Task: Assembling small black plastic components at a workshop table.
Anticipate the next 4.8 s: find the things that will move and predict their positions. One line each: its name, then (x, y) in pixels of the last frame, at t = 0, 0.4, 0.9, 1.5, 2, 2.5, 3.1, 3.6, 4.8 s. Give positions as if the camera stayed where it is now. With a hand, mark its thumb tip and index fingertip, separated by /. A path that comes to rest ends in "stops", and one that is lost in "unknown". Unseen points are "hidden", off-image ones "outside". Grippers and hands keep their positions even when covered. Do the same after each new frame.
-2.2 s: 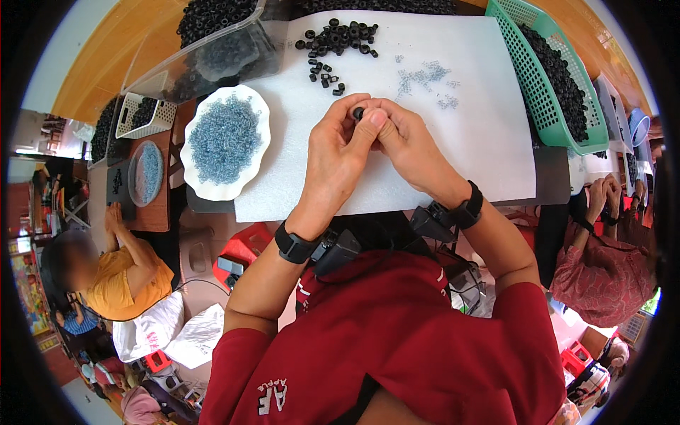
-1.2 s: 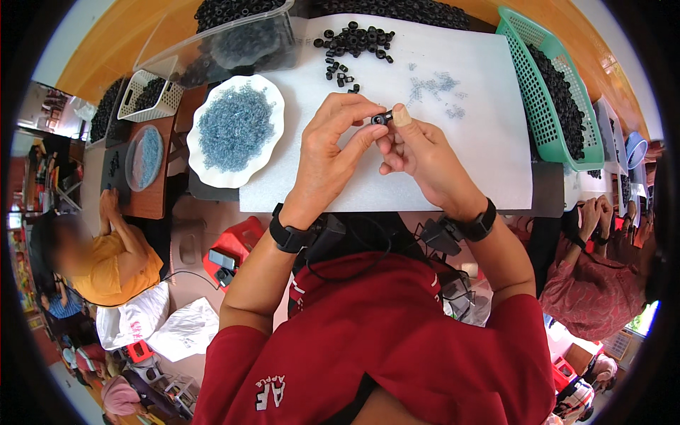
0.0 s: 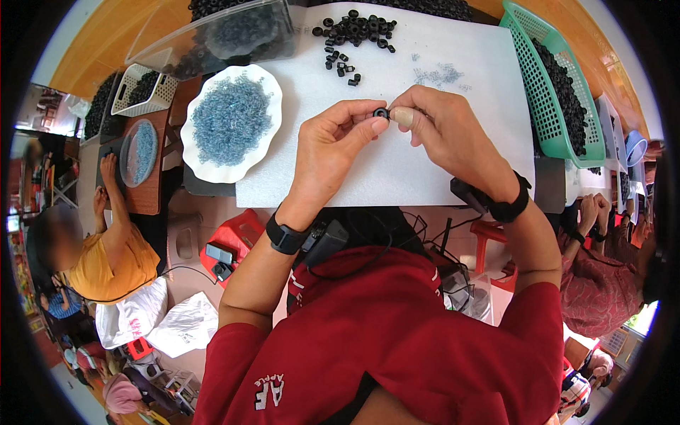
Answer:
round black plastic cap assembly: (380, 114) (385, 109) (391, 115) (396, 125) (409, 138) (413, 125) hidden hidden hidden
left hand: (382, 126)/(383, 105) (387, 125)/(386, 102) (393, 126)/(392, 107) (389, 138)/(397, 112) (406, 151)/(413, 125) (409, 148)/(420, 108) (358, 125)/(357, 110) (358, 127)/(361, 113) (361, 132)/(364, 110)
right hand: (400, 115)/(401, 117) (402, 105)/(400, 113) (408, 112)/(406, 120) (409, 122)/(406, 131) (429, 141)/(383, 141) (436, 120)/(400, 118) (571, 55)/(557, 40) (386, 42)/(394, 42) (369, 115)/(356, 92)

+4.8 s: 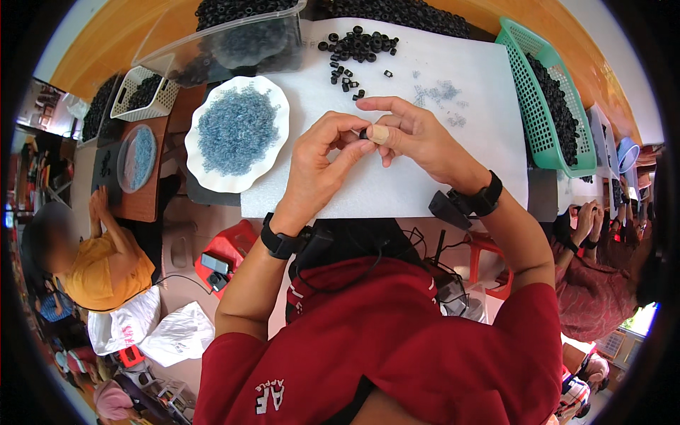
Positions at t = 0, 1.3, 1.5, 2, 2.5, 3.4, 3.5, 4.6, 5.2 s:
small black plastic insert: hidden (361, 93) (361, 93) (361, 93) (361, 93) (361, 93) (361, 93) (380, 116) (371, 128)
tiny translucent blue plastic piece: hidden hidden hidden (405, 106) (363, 121) hidden hidden hidden hidden
left hand: (366, 146)/(369, 125) (358, 144)/(363, 128) (358, 144)/(363, 127) (358, 139)/(362, 124) (358, 136)/(360, 122) (364, 143)/(367, 132) (366, 145)/(368, 133) (356, 137)/(361, 122) (356, 137)/(362, 122)
right hand: (375, 131)/(361, 107) (443, 118)/(439, 115) (425, 115)/(420, 111) (414, 111)/(410, 103) (372, 122)/(364, 115) (381, 93)/(372, 84) (375, 94)/(368, 86) (395, 119)/(379, 111) (382, 130)/(371, 119)

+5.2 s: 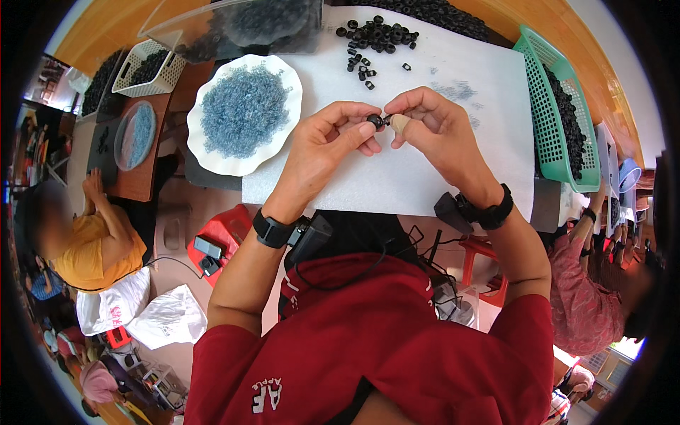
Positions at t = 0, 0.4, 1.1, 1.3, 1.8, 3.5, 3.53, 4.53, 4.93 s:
round black plastic cap: (374, 121) (374, 121) (369, 115) (366, 112) (369, 113) (383, 136) (382, 136) (384, 129) (385, 130)
left hand: (371, 128)/(377, 113) (371, 127)/(378, 113) (370, 128)/(369, 106) (369, 127)/(368, 104) (371, 127)/(370, 106) (381, 147)/(386, 125) (381, 148)/(386, 125) (387, 140)/(388, 117) (386, 141)/(389, 118)
right hand: (398, 123)/(388, 111) (390, 122)/(382, 113) (384, 113)/(379, 103) (391, 110)/(382, 99) (388, 114)/(382, 105) (395, 126)/(376, 137) (395, 125)/(376, 137) (403, 124)/(401, 128) (405, 121)/(399, 136)

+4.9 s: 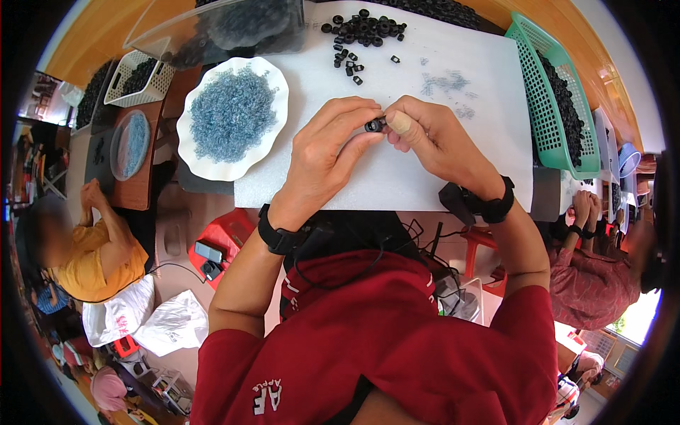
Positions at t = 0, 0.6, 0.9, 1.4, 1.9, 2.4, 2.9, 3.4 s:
round black plastic cap: (374, 125) (374, 127) (370, 125) (384, 133) (422, 151) (437, 166) (440, 156) (436, 156)
left hand: (376, 136)/(378, 113) (373, 137)/(378, 116) (371, 135)/(374, 113) (383, 143)/(389, 119) (418, 159)/(433, 135) (434, 174)/(461, 153) (434, 162)/(458, 138) (431, 166)/(445, 137)
right hand: (394, 115)/(389, 131) (382, 121)/(394, 130) (382, 116)/(390, 128) (405, 126)/(397, 139) (451, 140)/(428, 161) (461, 157)/(425, 171) (464, 151)/(416, 152) (458, 143)/(416, 155)

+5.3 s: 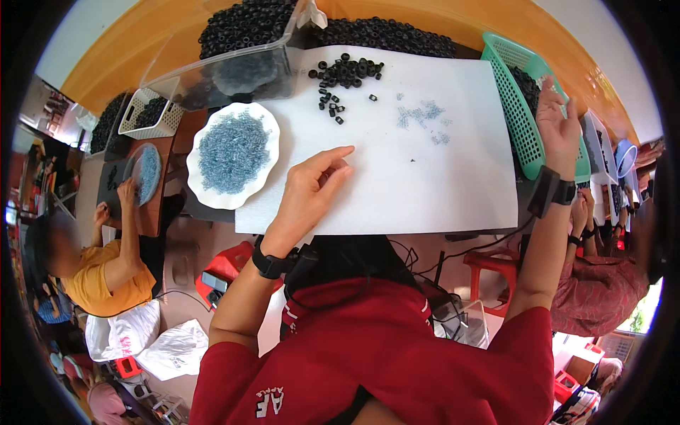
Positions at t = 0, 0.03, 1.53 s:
right hand: (570, 93)/(548, 74) (562, 86)/(540, 69) (357, 109)/(349, 102)

